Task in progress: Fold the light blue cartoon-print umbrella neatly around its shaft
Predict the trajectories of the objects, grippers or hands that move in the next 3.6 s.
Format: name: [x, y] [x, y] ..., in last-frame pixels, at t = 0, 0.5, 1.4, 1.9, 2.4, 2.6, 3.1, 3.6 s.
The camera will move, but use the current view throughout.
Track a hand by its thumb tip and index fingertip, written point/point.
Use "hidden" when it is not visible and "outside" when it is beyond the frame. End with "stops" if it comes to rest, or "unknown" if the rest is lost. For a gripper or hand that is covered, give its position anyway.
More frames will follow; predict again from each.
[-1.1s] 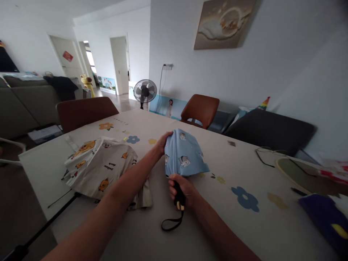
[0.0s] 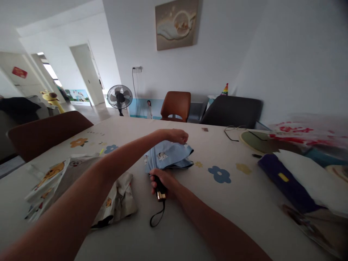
light blue cartoon-print umbrella: [165, 158] [160, 157] [158, 156] [157, 156] [158, 155] stops
left hand: [182, 144]/[183, 145] [143, 130]/[148, 133] [126, 158]/[131, 161] [126, 157]/[132, 161] [147, 166]/[155, 161] [146, 164]/[151, 163] [147, 165]/[152, 159] [150, 158]/[155, 160]
right hand: [151, 173]/[152, 178] [150, 172]/[153, 177] [150, 171]/[152, 177] [150, 168]/[152, 175] [150, 169]/[152, 176] [151, 168]/[153, 175] [151, 166]/[153, 173] [152, 163]/[154, 170]

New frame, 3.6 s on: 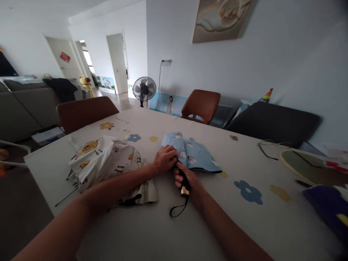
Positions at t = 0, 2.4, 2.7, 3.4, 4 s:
light blue cartoon-print umbrella: [185, 156] [202, 166] [199, 163] [202, 161] [205, 159]
left hand: [174, 156]/[178, 158] [208, 137]/[205, 127] [220, 142]/[210, 143] [226, 141]/[220, 142] [229, 136]/[228, 136]
right hand: [176, 161]/[177, 168] [179, 170]/[179, 178] stops

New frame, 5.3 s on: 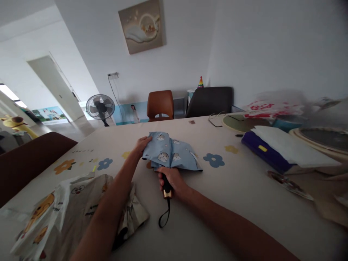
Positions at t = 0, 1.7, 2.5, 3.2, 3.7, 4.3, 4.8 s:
light blue cartoon-print umbrella: [170, 155] [167, 154] [156, 154] [156, 155] [176, 153] [172, 151] [170, 154]
left hand: [153, 137]/[151, 141] [152, 130]/[154, 132] [135, 131]/[138, 128] [135, 129]/[134, 131] [173, 140]/[171, 139] [166, 139]/[163, 139] [156, 131]/[149, 126]
right hand: [157, 169]/[159, 175] [159, 169]/[161, 179] [158, 172]/[162, 184] [156, 173]/[160, 183] [159, 171]/[161, 179] [154, 172]/[153, 173] [157, 172]/[158, 178]

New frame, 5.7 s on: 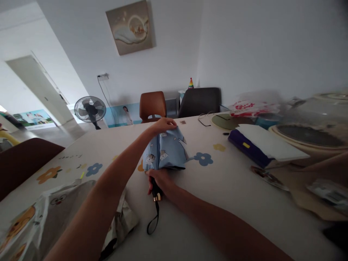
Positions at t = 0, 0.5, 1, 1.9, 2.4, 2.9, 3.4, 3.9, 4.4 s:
light blue cartoon-print umbrella: [162, 154] [158, 153] [157, 153] [155, 153] [156, 153] [156, 155] [156, 154] [161, 153] [163, 152]
left hand: [175, 127]/[176, 127] [143, 123]/[143, 123] [142, 123]/[143, 123] [138, 132]/[137, 129] [139, 140]/[138, 142] [135, 155]/[134, 156] [136, 133]/[135, 136] [142, 139]/[139, 134] unknown

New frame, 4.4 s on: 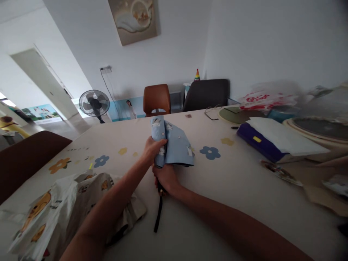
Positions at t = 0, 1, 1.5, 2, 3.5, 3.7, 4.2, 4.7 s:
light blue cartoon-print umbrella: [170, 145] [168, 145] [165, 143] [166, 143] [164, 148] stops

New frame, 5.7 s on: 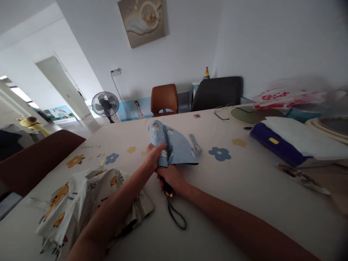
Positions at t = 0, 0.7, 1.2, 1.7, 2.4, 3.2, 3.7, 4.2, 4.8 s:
light blue cartoon-print umbrella: [171, 146] [168, 146] [170, 146] [172, 146] [168, 145] [173, 144] [178, 141] [176, 141] [173, 142]
right hand: [156, 171]/[159, 175] [168, 152]/[153, 164] [158, 162]/[156, 169] [157, 169]/[160, 177] [164, 155]/[157, 168] [161, 169]/[162, 175] unknown

